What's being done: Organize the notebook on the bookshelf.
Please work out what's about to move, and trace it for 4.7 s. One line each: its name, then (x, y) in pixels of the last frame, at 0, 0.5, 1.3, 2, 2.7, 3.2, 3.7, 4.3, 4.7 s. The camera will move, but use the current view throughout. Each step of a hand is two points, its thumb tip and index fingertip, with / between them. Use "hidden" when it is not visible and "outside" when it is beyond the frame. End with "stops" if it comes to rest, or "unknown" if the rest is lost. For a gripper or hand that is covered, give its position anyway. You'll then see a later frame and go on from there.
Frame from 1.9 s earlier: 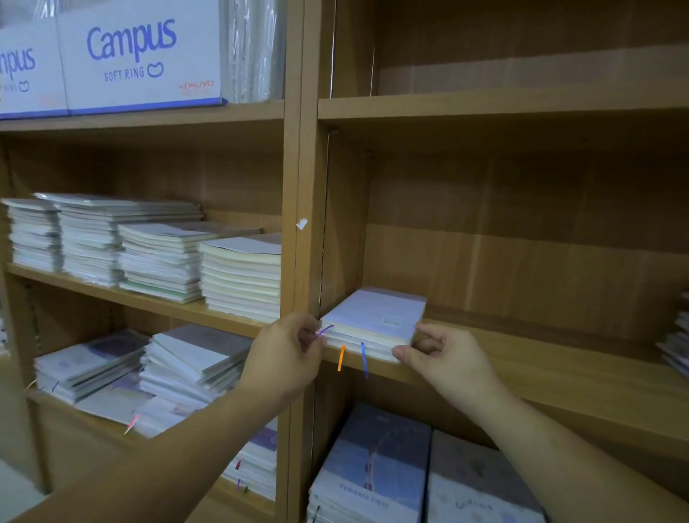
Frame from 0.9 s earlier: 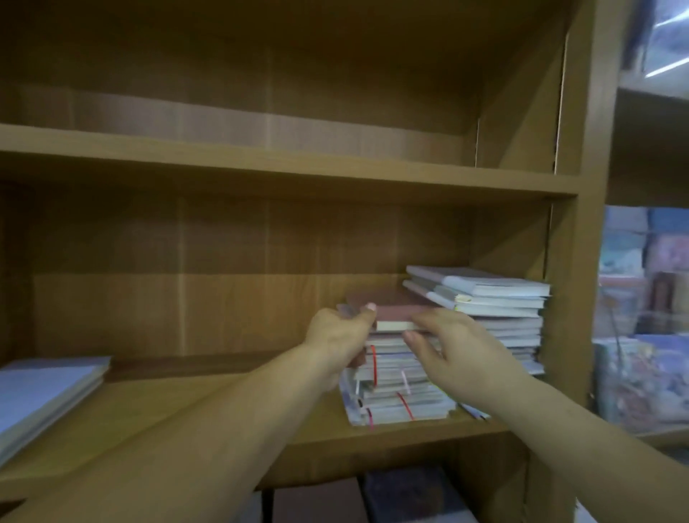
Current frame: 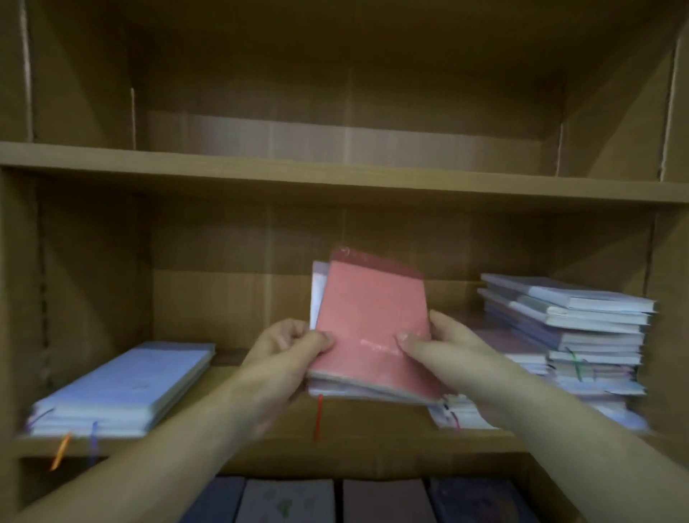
notebook stack with red cover: (371, 327) (299, 344) (270, 377) (239, 396) (231, 392) (233, 394) (237, 391) (232, 391) (232, 387)
left hand: (332, 340)/(326, 344) (258, 380)/(258, 347) (230, 373)/(232, 383) (172, 441)/(171, 411) (164, 444)/(170, 401) (164, 437)/(161, 408) (167, 433)/(163, 404) (170, 437)/(163, 406) (352, 401)/(353, 381)
right hand: (397, 331)/(400, 320) (319, 369)/(331, 334) (312, 372)/(304, 382) (247, 441)/(266, 399) (255, 415)/(283, 385) (254, 418)/(286, 387) (253, 443)/(284, 389) (252, 442)/(266, 402) (382, 378)/(388, 366)

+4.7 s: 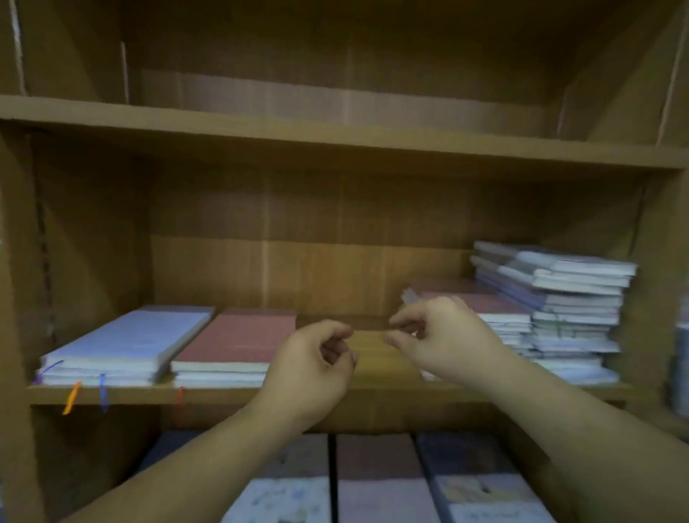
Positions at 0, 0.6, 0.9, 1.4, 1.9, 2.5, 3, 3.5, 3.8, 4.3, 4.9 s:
notebook stack with red cover: (479, 307) (447, 311) (447, 312) (380, 271) (381, 314) (375, 313) (369, 343) (369, 356) (374, 354) (359, 344) (356, 342)
left hand: (354, 352)/(355, 335) (464, 301)/(447, 316) (467, 293)/(460, 300) (361, 310)/(342, 289) (338, 351)/(320, 307) (334, 362)/(304, 311) (328, 360)/(338, 360) (298, 351)/(300, 384) (311, 414)/(297, 381) (311, 403)/(298, 357) (314, 402)/(298, 349)
right hand: (382, 332)/(388, 323) (505, 309)/(499, 315) (519, 299)/(518, 328) (417, 315)/(412, 277) (395, 339)/(411, 287) (394, 353)/(405, 315) (408, 362)/(393, 354) (393, 364)/(403, 352) (382, 422)/(396, 354) (367, 396)/(381, 338) (363, 386)/(385, 336)

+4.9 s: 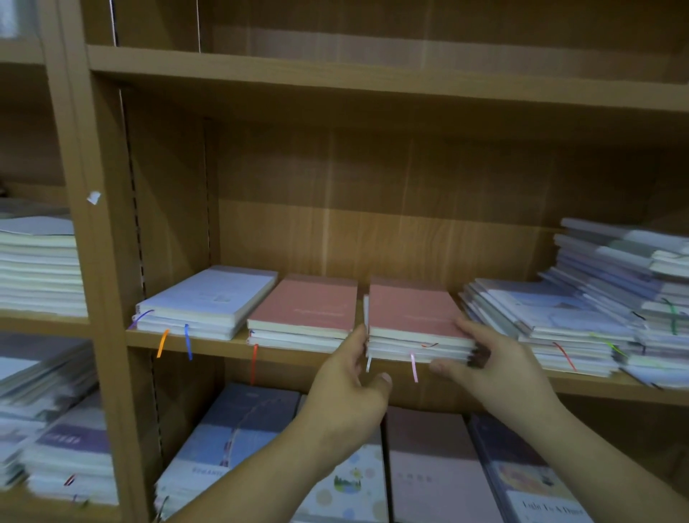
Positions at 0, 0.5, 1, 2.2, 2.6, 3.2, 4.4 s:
notebook stack with red cover: (417, 318) (415, 317) (414, 317) (404, 307) stops
notebook stack with blue snowy house cover: (544, 314) (544, 314) (544, 314) (544, 314) (555, 311) (550, 273) (325, 252)
left hand: (382, 374)/(364, 320) (385, 371)/(364, 318) (384, 367)/(362, 315) (537, 312)/(516, 319) (534, 299)/(533, 311) (532, 294)/(526, 290) (270, 295)/(266, 260)
right hand: (432, 363)/(455, 314) (448, 343)/(455, 313) (451, 340)/(456, 314) (594, 320)/(594, 311) (603, 330)/(586, 331) (615, 296)/(607, 277) (344, 292)/(360, 242)

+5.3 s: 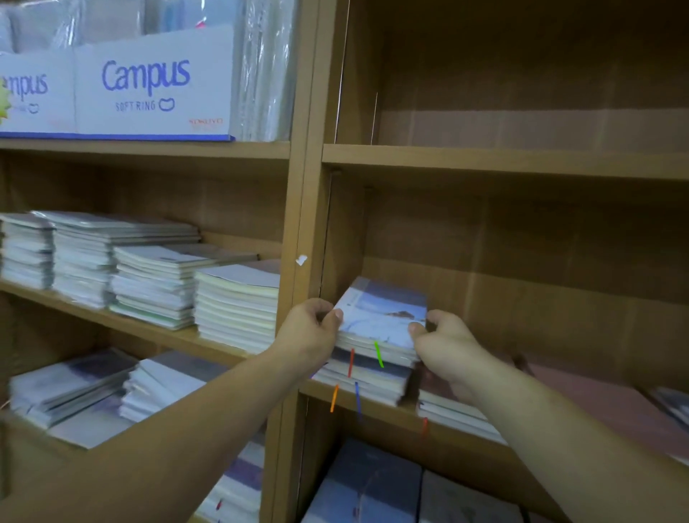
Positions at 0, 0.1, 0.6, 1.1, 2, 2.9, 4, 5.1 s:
notebook stack with blue snowy house cover: (380, 317) (378, 323) (369, 337) (366, 338) (365, 340) (367, 339) (368, 339) (413, 337)
left hand: (337, 305)/(339, 311) (336, 306)/(339, 311) (312, 331)/(324, 344) (311, 374)/(303, 342) (312, 379)/(304, 341) (320, 354)/(322, 344) (316, 337)/(319, 335) outside
right hand: (413, 323)/(413, 315) (411, 322)/(411, 316) (397, 333)/(414, 339) (377, 393)/(400, 342) (381, 381)/(397, 338) (391, 371)/(400, 349) (406, 362)/(400, 358) outside

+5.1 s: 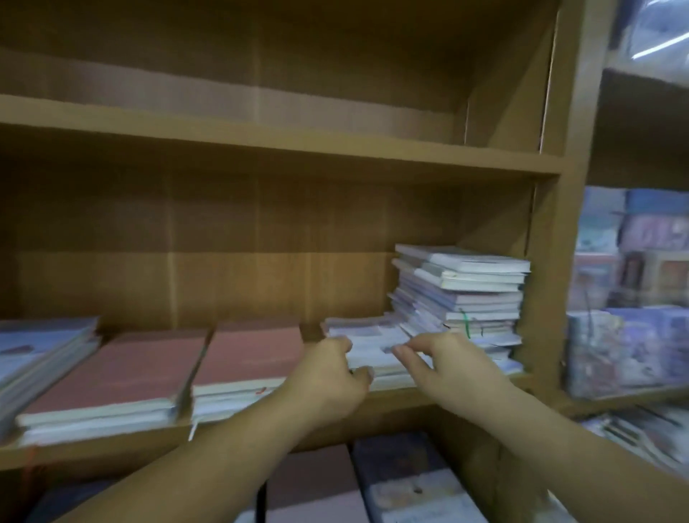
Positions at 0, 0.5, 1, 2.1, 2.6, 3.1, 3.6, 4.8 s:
notebook stack with white sky-photo cover: (368, 347) (374, 354) (382, 367) (377, 304) (384, 320) (379, 317) (380, 325) (373, 357)
left hand: (372, 368)/(354, 370) (372, 363)/(362, 359) (373, 382)/(375, 372) (343, 340)/(341, 309) (347, 366)/(321, 315) (338, 382)/(321, 322) (355, 361)/(345, 342) (320, 427)/(320, 388)
right hand: (393, 345)/(397, 356) (421, 356)/(421, 378) (437, 368)/(432, 372) (397, 339)/(417, 272) (403, 355)/(435, 308) (406, 366)/(413, 333) (425, 357)/(433, 314) (388, 409)/(400, 356)

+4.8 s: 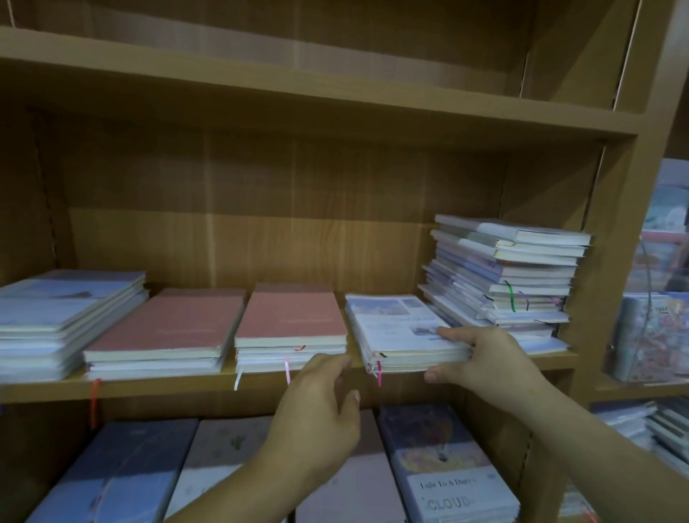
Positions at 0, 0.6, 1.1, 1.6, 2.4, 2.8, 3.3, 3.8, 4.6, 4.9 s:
notebook stack with white building-picture cover: (512, 237) (512, 237) (512, 237) (512, 237) (507, 234) (517, 225) (452, 258) (243, 220) (286, 259) (288, 259)
left hand: (355, 387)/(355, 351) (384, 380)/(367, 325) (391, 381)/(359, 327) (380, 385)/(365, 333) (516, 216)/(497, 239) (524, 219)/(492, 225) (408, 292)/(373, 248) (191, 255)/(163, 210) (242, 309)/(221, 254) (244, 316)/(227, 258)
right hand: (423, 377)/(435, 326) (443, 355)/(450, 331) (455, 348)/(451, 329) (455, 344)/(446, 330) (543, 238)/(530, 230) (576, 225)/(559, 234) (470, 287)/(473, 227) (269, 259)/(293, 176) (308, 294)/(322, 253) (313, 304)/(322, 254)

